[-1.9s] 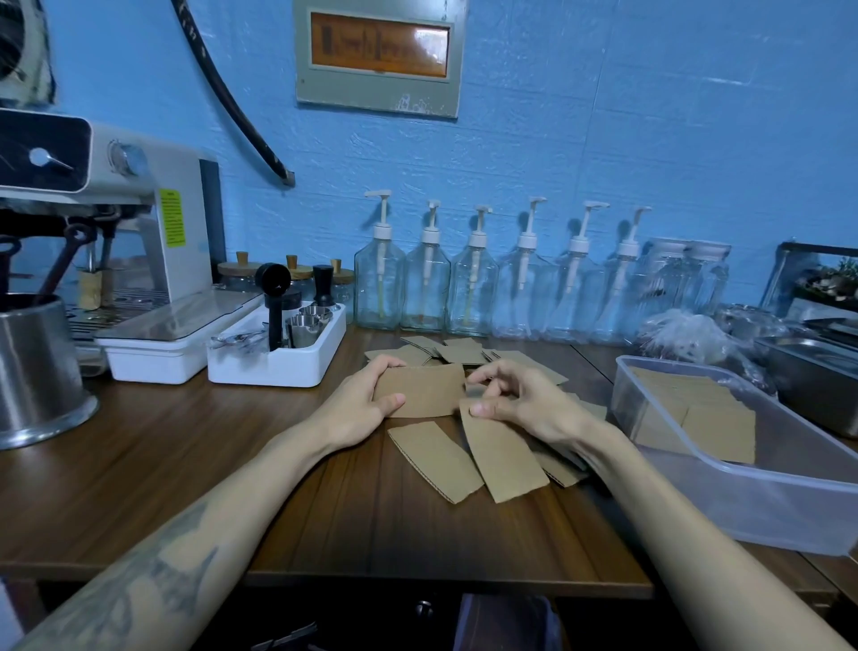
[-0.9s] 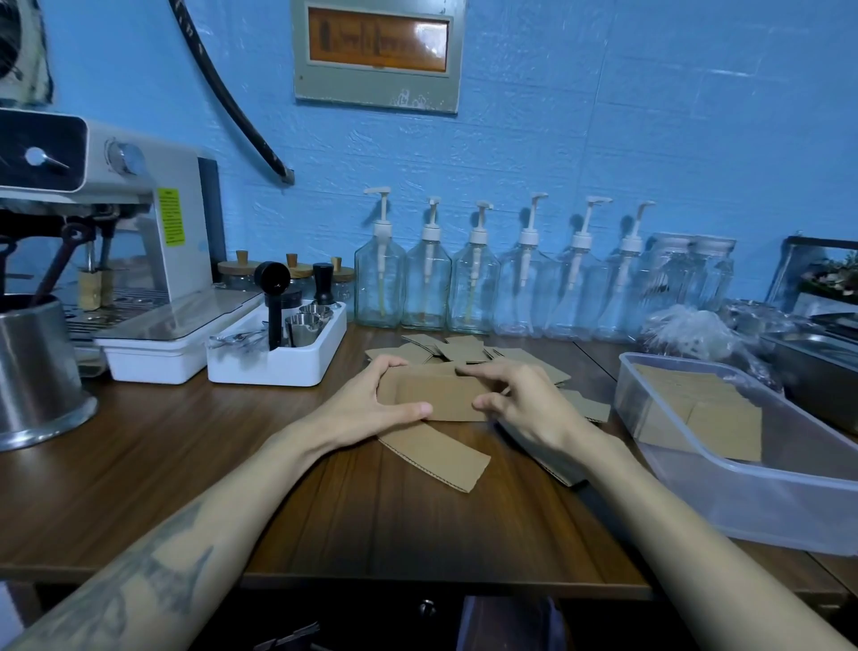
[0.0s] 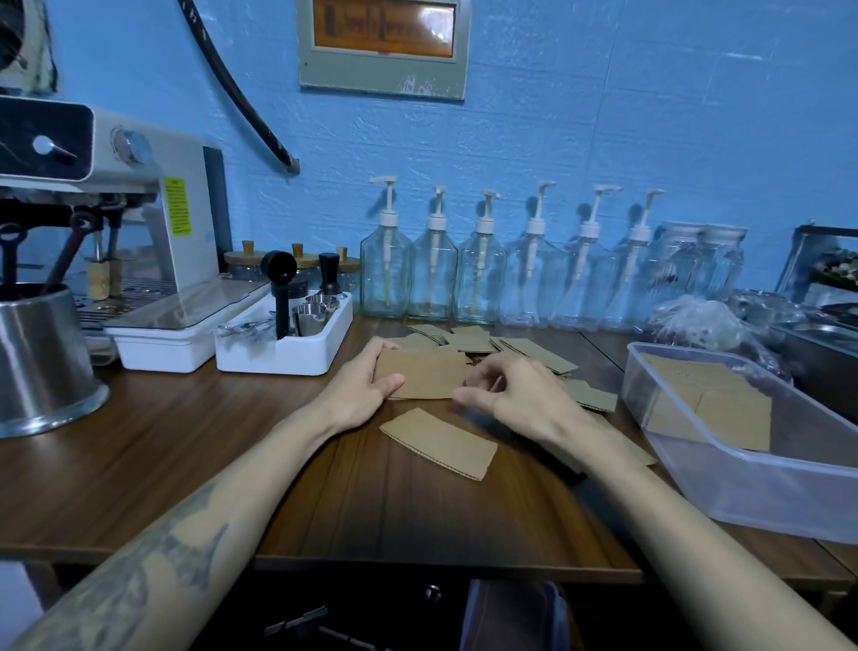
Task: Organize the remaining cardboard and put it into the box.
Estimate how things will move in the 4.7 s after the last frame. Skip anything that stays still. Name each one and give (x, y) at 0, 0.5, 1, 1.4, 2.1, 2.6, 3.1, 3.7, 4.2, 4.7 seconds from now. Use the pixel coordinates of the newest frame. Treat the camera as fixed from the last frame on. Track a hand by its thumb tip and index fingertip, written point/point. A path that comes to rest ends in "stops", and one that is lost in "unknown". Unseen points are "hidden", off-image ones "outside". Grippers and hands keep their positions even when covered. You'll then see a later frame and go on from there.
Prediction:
stack of brown cardboard sleeves: (422, 375) (418, 372) (421, 377) (433, 382) (428, 382) (437, 383) (447, 390) (445, 387) (428, 389) (447, 392)
brown cardboard sleeve: (440, 443) (455, 433) (434, 385) hidden hidden hidden hidden hidden hidden hidden
brown cardboard sleeve: hidden hidden (605, 436) (605, 436) (605, 436) (593, 432) (581, 429) (531, 395) (486, 386) hidden
left hand: (402, 374)/(402, 353) (399, 387)/(412, 346) (425, 386)/(417, 352) (412, 377)/(403, 358) (415, 376)/(413, 357) (419, 377)/(416, 359) (428, 385)/(424, 365) (426, 391)/(429, 359) (446, 423)/(432, 361) (432, 396)/(430, 367)
right hand: (450, 391)/(471, 383) (453, 438)/(453, 402) (450, 380)/(438, 361) (453, 388)/(475, 329) (453, 378)/(443, 342) (539, 397)/(544, 384) (566, 434)/(591, 427) (528, 429)/(538, 372) (494, 425)/(489, 381) (479, 399)/(489, 325)

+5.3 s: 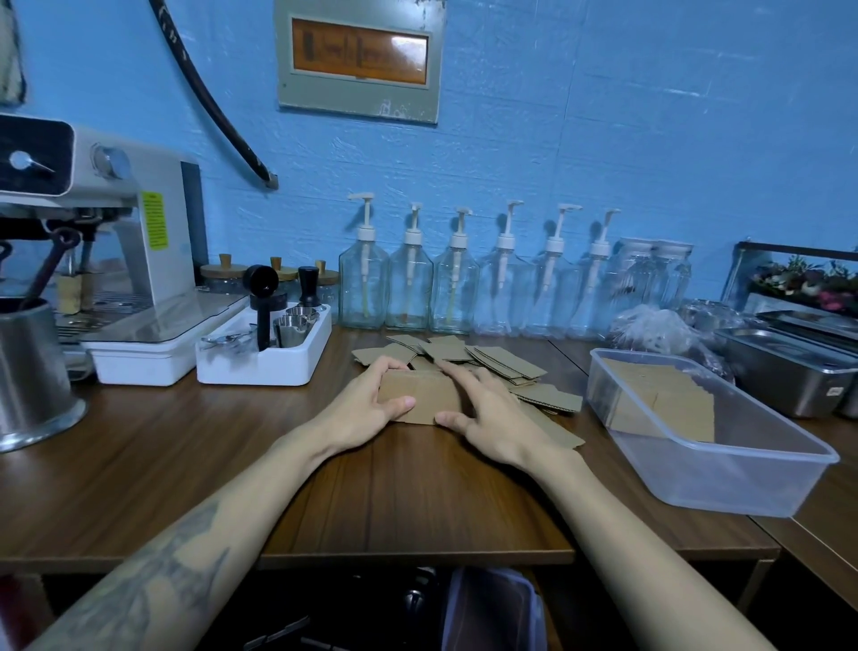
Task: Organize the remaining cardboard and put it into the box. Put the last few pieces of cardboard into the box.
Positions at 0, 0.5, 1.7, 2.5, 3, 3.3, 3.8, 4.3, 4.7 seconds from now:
stack of brown cardboard sleeves: (420, 397) (426, 397) (424, 398) (417, 397) (427, 388) (539, 339) (722, 367) (685, 418) (681, 414)
brown cardboard sleeve: (551, 430) (529, 419) (430, 404) hidden hidden hidden hidden hidden hidden
left hand: (414, 397)/(411, 374) (412, 398)/(407, 375) (421, 402)/(407, 375) (412, 402)/(405, 374) (424, 403)/(408, 365) (480, 385)/(469, 356) (645, 381)/(605, 375) (643, 396)/(619, 382) (637, 395)/(628, 380)
right hand: (437, 410)/(440, 356) (518, 418)/(550, 418) (458, 402)/(452, 363) (424, 384)/(424, 362) (440, 381)/(442, 368) (546, 329)/(551, 314) (718, 353)/(722, 339) (675, 419)/(678, 403) (669, 417)/(663, 382)

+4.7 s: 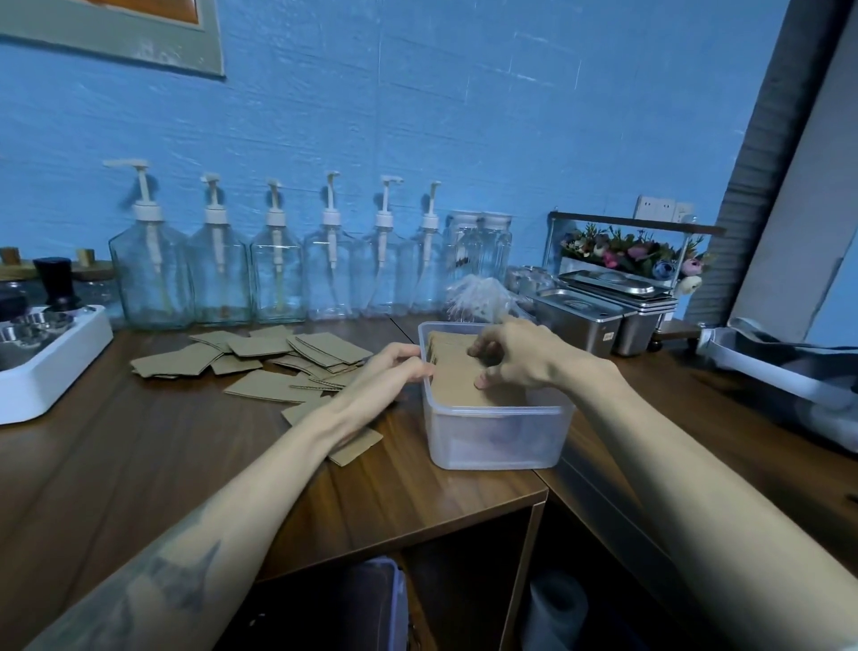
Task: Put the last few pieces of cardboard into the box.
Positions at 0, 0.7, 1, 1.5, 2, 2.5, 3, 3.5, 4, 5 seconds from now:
stack of brown cardboard sleeves: (338, 435) (338, 435) (338, 435) (311, 416) (280, 400) (241, 385) (225, 387) stops
brown cardboard sleeve: hidden hidden hidden hidden hidden hidden (318, 342) (301, 351) (284, 338) (237, 388)
left hand: (432, 369)/(432, 353) (407, 338)/(410, 341) (370, 361)/(373, 350) (294, 402)/(296, 388) (255, 398)/(260, 373) (222, 392)/(223, 365) (197, 396)/(196, 370) (201, 402)/(200, 369) (197, 410)/(201, 371) (205, 399)/(211, 375)
right hand: (472, 383)/(469, 349) (469, 377)/(468, 339) (427, 340)/(428, 317) (300, 428)/(347, 409) (294, 392)/(278, 372) (277, 353)/(272, 360) (321, 350)/(337, 346) (306, 361)/(320, 355) (292, 345)/(299, 316) (265, 382)/(253, 354)

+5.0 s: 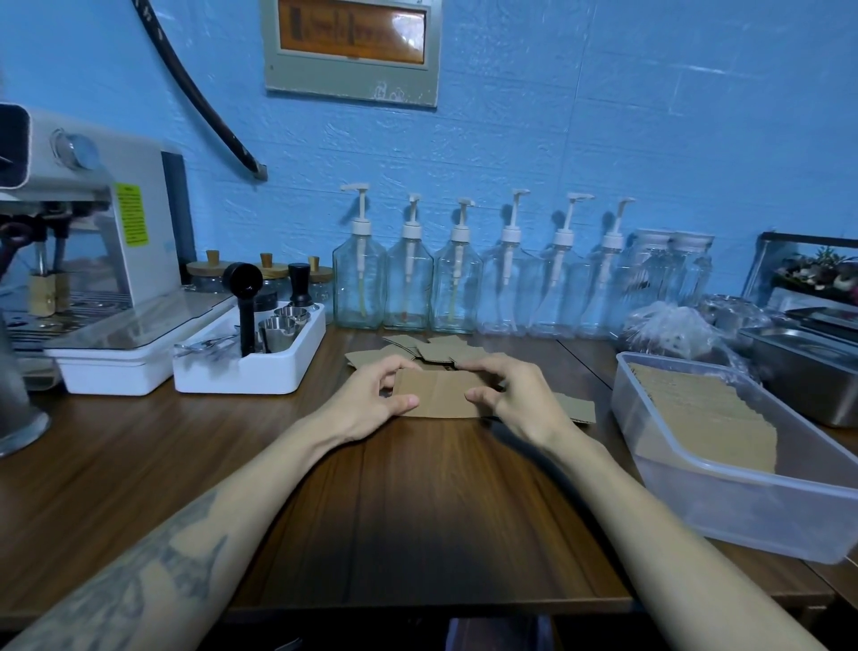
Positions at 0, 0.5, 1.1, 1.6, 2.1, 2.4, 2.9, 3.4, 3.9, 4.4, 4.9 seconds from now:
stack of brown cardboard sleeves: (437, 393) (438, 396) (429, 392) (429, 391) (403, 383) (417, 386) (415, 386) (407, 382) (407, 382) (417, 388) (417, 390)
brown cardboard sleeve: hidden hidden (487, 364) (491, 369) (462, 367) (427, 386) hidden hidden hidden hidden hidden
brown cardboard sleeve: hidden hidden hidden hidden hidden hidden hidden (502, 369) (506, 353) (426, 388) hidden
left hand: (416, 400)/(423, 378) (418, 398)/(423, 381) (407, 397)/(412, 376) (410, 397)/(414, 371) (394, 397)/(395, 365) (408, 395)/(402, 368) (400, 385)/(399, 369) (391, 385)/(392, 365) (391, 386)/(391, 364) (409, 395)/(400, 367) (409, 395)/(414, 362)
right hand: (466, 393)/(457, 364) (458, 392)/(456, 369) (483, 378)/(499, 378) (503, 397)/(494, 362) (488, 370)/(487, 345) (456, 385)/(449, 361) (459, 393)/(458, 350) (506, 377)/(539, 380) (528, 360)/(532, 346) (458, 387)/(447, 360) (458, 393)/(444, 353)

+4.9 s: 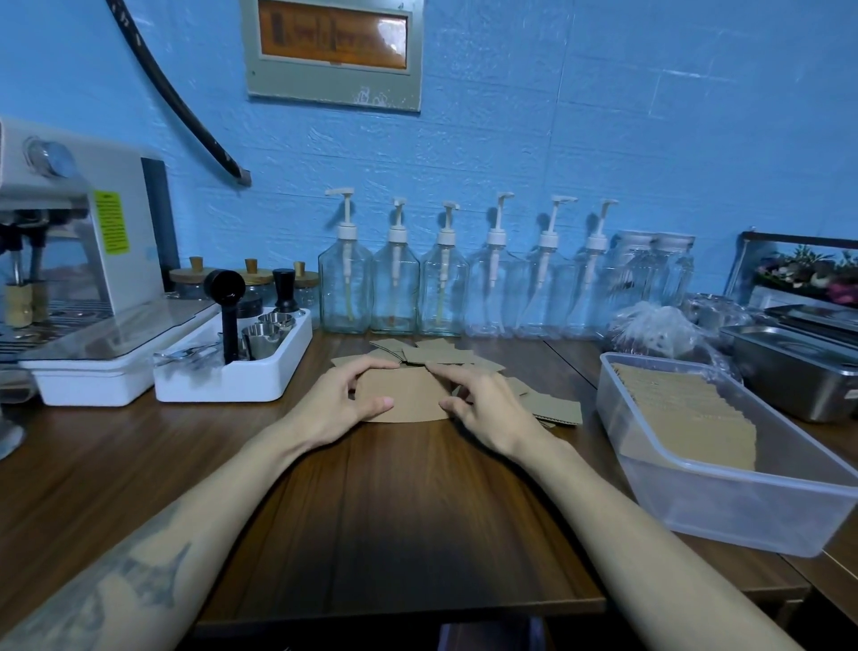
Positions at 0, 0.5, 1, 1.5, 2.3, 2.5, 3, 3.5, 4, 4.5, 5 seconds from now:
stack of brown cardboard sleeves: (402, 395) (402, 392) (402, 394) (405, 395) (417, 399) (419, 401) (415, 401) (396, 387) stops
brown cardboard sleeve: (551, 408) (526, 406) (502, 404) (538, 379) (424, 405) hidden hidden hidden hidden hidden hidden
brown cardboard sleeve: hidden hidden hidden hidden hidden hidden hidden (481, 387) (480, 386) (487, 379) (467, 376)
left hand: (394, 400)/(399, 366) (391, 401)/(392, 370) (391, 401)/(392, 369) (394, 401)/(393, 369) (412, 409)/(404, 380) (405, 404)/(402, 381) (406, 405)/(404, 384) (382, 392)/(378, 370) (385, 395)/(382, 374) (381, 392)/(377, 368) (383, 402)/(378, 371)
right hand: (444, 396)/(429, 357) (504, 397)/(526, 382) (493, 414)/(511, 388) (570, 389)/(553, 351) (449, 404)/(439, 361) (456, 403)/(450, 349) (452, 404)/(445, 359) (484, 384)/(498, 364) (475, 398)/(489, 385) (503, 415)/(511, 352) (480, 361)/(474, 341)

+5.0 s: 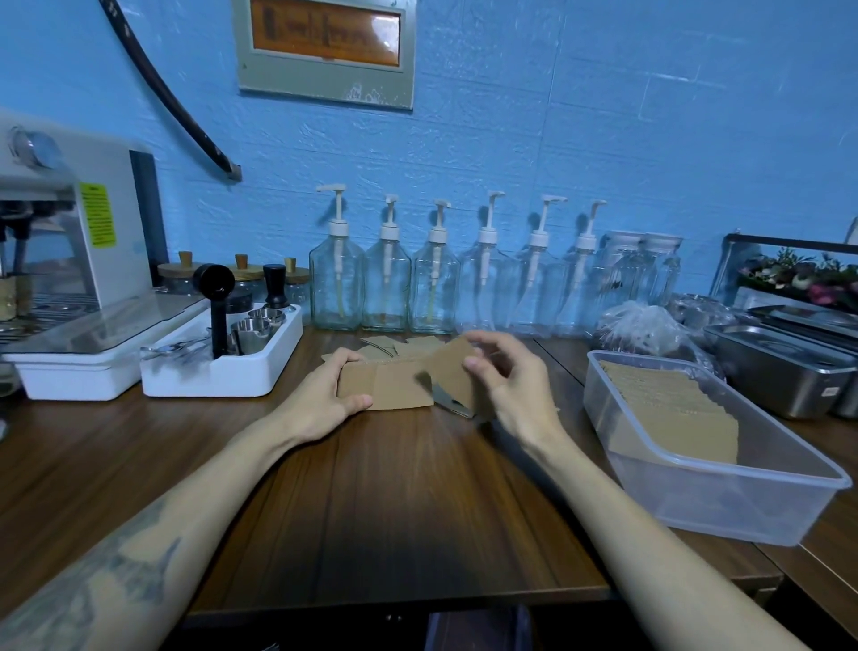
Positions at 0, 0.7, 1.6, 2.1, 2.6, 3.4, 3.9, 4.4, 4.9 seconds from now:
stack of brown cardboard sleeves: (385, 384) (398, 393) stops
brown cardboard sleeve: (456, 372) (404, 396) hidden hidden hidden hidden hidden hidden hidden
brown cardboard sleeve: hidden hidden (484, 392) (481, 393) (484, 383) (403, 396) hidden hidden hidden
brown cardboard sleeve: hidden hidden hidden hidden hidden (524, 401) (524, 401) (503, 389) (483, 345)
left hand: (372, 398)/(368, 367) (396, 397)/(390, 375) (381, 390)/(377, 367) (382, 391)/(377, 370) (381, 391)/(374, 367) (389, 398)/(380, 373) (394, 397)/(388, 374) (390, 397)/(383, 370) (388, 397)/(381, 370)
right hand: (469, 357)/(463, 337) (442, 402)/(420, 346) (501, 393)/(511, 381) (489, 399)/(509, 391) (511, 380)/(503, 367) (429, 390)/(434, 338) (426, 390)/(415, 355) (507, 393)/(537, 394) (507, 350)/(511, 332)

